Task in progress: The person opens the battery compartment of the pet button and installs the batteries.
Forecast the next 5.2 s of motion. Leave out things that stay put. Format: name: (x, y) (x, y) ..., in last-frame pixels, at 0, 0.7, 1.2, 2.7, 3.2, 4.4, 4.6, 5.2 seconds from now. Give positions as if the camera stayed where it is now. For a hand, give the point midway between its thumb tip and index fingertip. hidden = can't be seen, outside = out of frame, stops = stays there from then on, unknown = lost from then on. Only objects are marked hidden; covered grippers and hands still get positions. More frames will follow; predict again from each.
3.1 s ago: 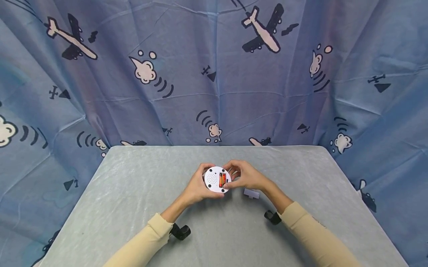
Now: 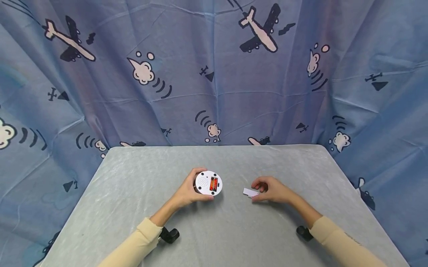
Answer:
small white battery cover: (251, 193) (251, 192) (252, 190) (229, 182) (227, 182) (228, 181) (229, 179) (226, 182)
right hand: (259, 194) (259, 194) (260, 193) (237, 183) (236, 184) (238, 178) stops

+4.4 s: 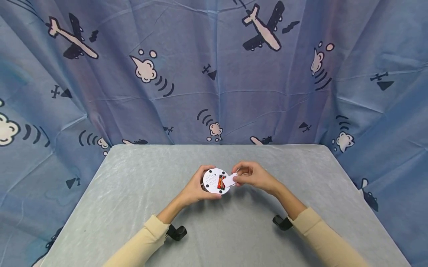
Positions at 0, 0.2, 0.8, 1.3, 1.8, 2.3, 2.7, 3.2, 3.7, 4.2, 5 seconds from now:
right hand: (240, 177) (239, 175) (237, 176) (230, 174) (229, 173) (231, 173) (235, 178) (233, 180) (235, 180) stops

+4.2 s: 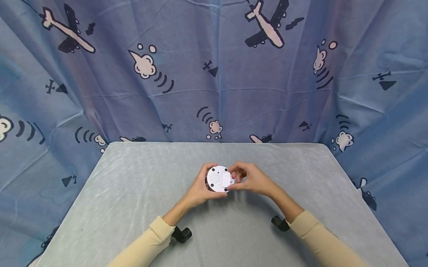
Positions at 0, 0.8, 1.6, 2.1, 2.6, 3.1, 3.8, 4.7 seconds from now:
round blue and white pet button: (219, 179) (219, 180) (219, 180) (221, 180) (221, 182) (210, 177) (198, 175) (196, 179)
left hand: (228, 179) (229, 180) (228, 180) (230, 180) (229, 182) (219, 177) (213, 173) (211, 179)

